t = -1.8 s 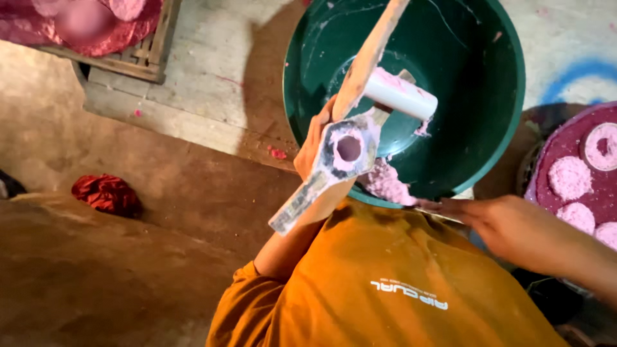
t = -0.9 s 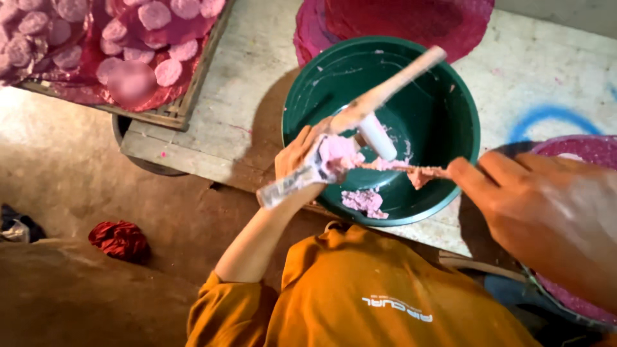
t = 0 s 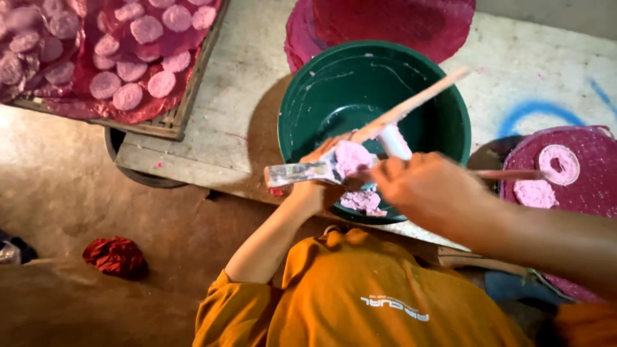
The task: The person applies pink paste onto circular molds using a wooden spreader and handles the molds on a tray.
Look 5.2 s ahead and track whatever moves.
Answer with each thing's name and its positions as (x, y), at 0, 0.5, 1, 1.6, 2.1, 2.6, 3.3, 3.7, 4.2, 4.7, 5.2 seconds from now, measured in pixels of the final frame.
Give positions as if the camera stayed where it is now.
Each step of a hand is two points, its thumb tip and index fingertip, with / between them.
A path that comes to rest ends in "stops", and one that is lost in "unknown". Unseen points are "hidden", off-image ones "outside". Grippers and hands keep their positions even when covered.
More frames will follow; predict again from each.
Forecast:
wooden dough press with brass barrel: (351, 154) (341, 144) (316, 111) (283, 90) (504, 185) (587, 266) (616, 171) (585, 144) (561, 150) outside outside
wooden spreader stick: (453, 174) (448, 175) (380, 182) (390, 185) (389, 175) stops
left hand: (362, 161)/(362, 138) (347, 150)/(340, 134) (332, 125)/(318, 89) (308, 98)/(294, 80) (458, 230)/(484, 209) (581, 272)/(571, 248) (585, 81)/outside (547, 68)/(560, 77) (498, 94)/(506, 120) (493, 154)/(506, 146) (508, 168)/(525, 133)
right hand: (398, 179)/(383, 159) (418, 183)/(396, 157) (385, 191)/(376, 161) (406, 204)/(392, 173) outside (607, 303)/outside outside/(599, 207) (613, 168)/(581, 203) (604, 175)/(578, 198) outside/(593, 181) outside

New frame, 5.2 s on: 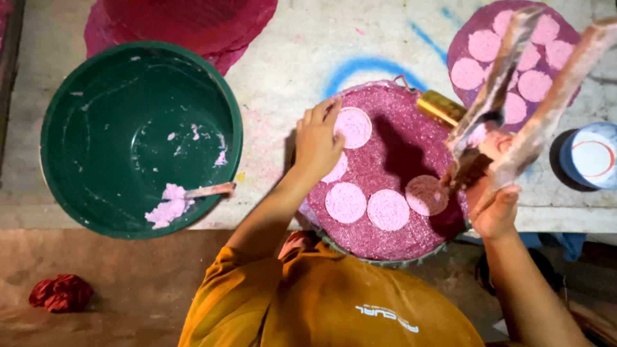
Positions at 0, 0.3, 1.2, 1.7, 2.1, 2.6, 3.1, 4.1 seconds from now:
wooden dough press with brass barrel: (501, 140) (511, 145) (407, 145) (389, 126) (381, 111) (394, 115) (395, 108) (486, 146)
white ring mold: (352, 127) (358, 123) (365, 145) (365, 145) (365, 145) (365, 145) (365, 145) (379, 156)
left hand: (341, 139)/(340, 100) (366, 146)/(345, 90) (305, 71)/(346, 80) (304, 70)/(320, 83) (299, 52)/(316, 67) (319, 61)/(332, 73) (323, 49)/(343, 57) (365, 168)/(375, 127)
right hand: (522, 194)/(466, 163) (533, 204)/(478, 164) (452, 148)/(433, 181) (416, 134)/(430, 162) (408, 124)/(414, 128) (423, 127)/(438, 150) (427, 121)/(437, 139) (513, 195)/(472, 174)

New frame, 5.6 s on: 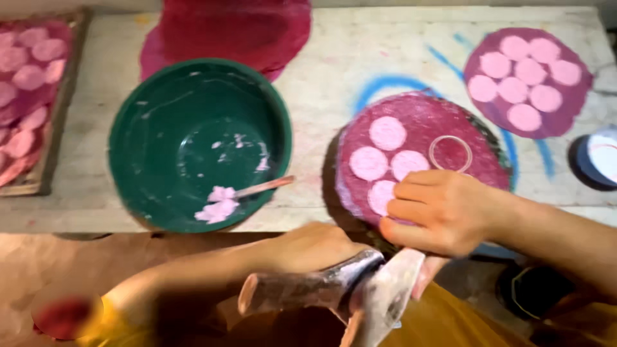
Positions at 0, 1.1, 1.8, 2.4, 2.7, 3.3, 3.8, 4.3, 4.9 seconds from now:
wooden dough press with brass barrel: (366, 289) (149, 204) (158, 198) (177, 191) (179, 193) (158, 166) (141, 141) (118, 127) (297, 198)
wooden spreader stick: (258, 188) (248, 197) (241, 219) (235, 176) (228, 194) (235, 176) (242, 192) (264, 201) (181, 133)
left hand: (350, 286)/(366, 271) (130, 192)/(148, 173) (163, 189)/(141, 180) (193, 205)/(159, 157) (194, 200)/(174, 161) (164, 176)/(154, 151) (160, 145)/(124, 114) (140, 134)/(128, 125) (278, 231)/(284, 207)
right hand: (403, 294)/(393, 233) (265, 198)/(259, 188) (258, 239)/(239, 211) (259, 183)/(247, 173) (189, 210)/(180, 198) (208, 187)/(199, 172) (218, 193)/(200, 169) (239, 205)/(228, 196) (332, 170)/(331, 134)

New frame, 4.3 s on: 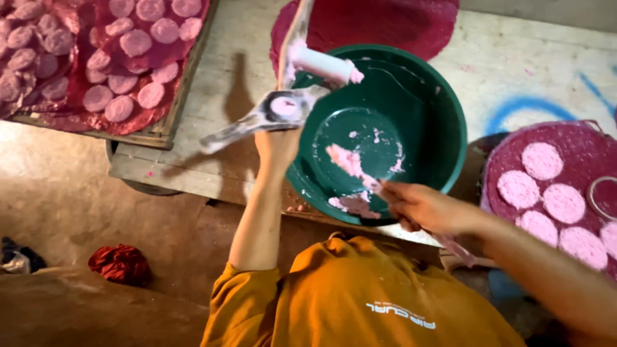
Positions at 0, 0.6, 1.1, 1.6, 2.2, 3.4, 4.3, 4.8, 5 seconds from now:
wooden dough press with brass barrel: (285, 101) (522, 215) (569, 266) outside (584, 178) (577, 170) outside outside outside
wooden spreader stick: (400, 204) (366, 126) stops
left hand: (304, 113)/(292, 101) (485, 243)/(499, 220) (548, 294)/(558, 270) (580, 115)/outside (517, 107)/(526, 117) (528, 99)/(532, 108) (506, 213)/(531, 188) (515, 195)/(546, 169) (521, 221)/(552, 169)
right hand: (386, 204)/(369, 191) (586, 195)/(586, 157) outside outside outside/(612, 240) (614, 193)/(603, 225) outside outside outside

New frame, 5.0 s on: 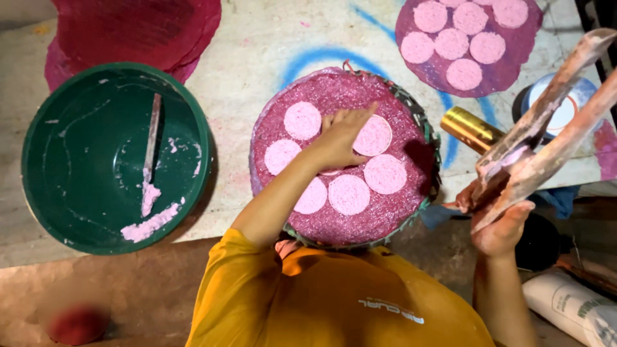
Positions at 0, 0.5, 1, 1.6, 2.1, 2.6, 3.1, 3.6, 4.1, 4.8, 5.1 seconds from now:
wooden dough press with brass barrel: (513, 166) (514, 160) (465, 120) (350, 83) (360, 72) (383, 36) (382, 279) (268, 218) (292, 198) (285, 204) (278, 201)
white ring mold: (371, 135) (352, 100) (350, 112) stops
left hand: (369, 164)/(373, 102) (360, 127)/(348, 68) (364, 127)/(348, 80) (283, 42)/(294, 56) (295, 30)/(304, 45) (306, 19)/(313, 33) (378, 276)/(389, 255) (243, 224)/(254, 214) (279, 238)/(293, 226) (271, 242)/(286, 226) (268, 240)/(281, 226)
right hand: (538, 212)/(486, 169) (536, 212)/(485, 170) (498, 171)/(451, 160) (378, 86)/(402, 108) (384, 80)/(403, 87) (422, 49)/(434, 58) (413, 309)/(423, 248) (409, 245)/(415, 224) (323, 230)/(321, 210) (325, 236)/(298, 252) (314, 238)/(285, 255)

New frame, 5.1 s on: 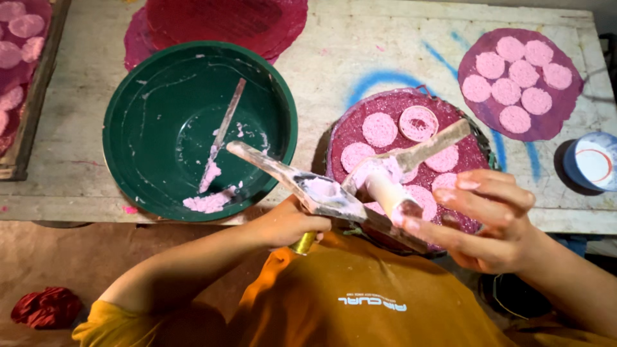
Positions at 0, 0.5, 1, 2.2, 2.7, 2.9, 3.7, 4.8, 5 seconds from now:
wooden dough press with brass barrel: (345, 191) (323, 189) (224, 197) (225, 197) (223, 199) (219, 196) (208, 175) (185, 190) (206, 191)
wooden spreader stick: (224, 130) (224, 130) (224, 130) (224, 130) (224, 130) (224, 130) (224, 130) (318, 180) (316, 215)
white ring mold: (418, 123) (418, 123) (418, 123) (426, 111) (437, 131) (408, 184) stops
partial pink dough disc: (418, 123) (418, 123) (418, 123) (418, 123) (418, 123) (424, 112) (427, 74) (176, 201) (196, 205)
left hand: (330, 227)/(342, 215) (313, 222)/(318, 221) (248, 203)/(245, 193) (256, 203)/(249, 193) (255, 202)/(245, 190) (254, 200)/(244, 188) (236, 182)/(214, 167) (163, 169)/(169, 144) (172, 175)/(186, 148)
right hand: (427, 220)/(408, 229) (411, 191)/(446, 216) (329, 176)/(311, 157) (417, 132)/(439, 80) (423, 159)/(450, 92) (416, 145)/(425, 102) (440, 70)/(429, 64) (336, 183)/(333, 182) (329, 223)/(312, 214)

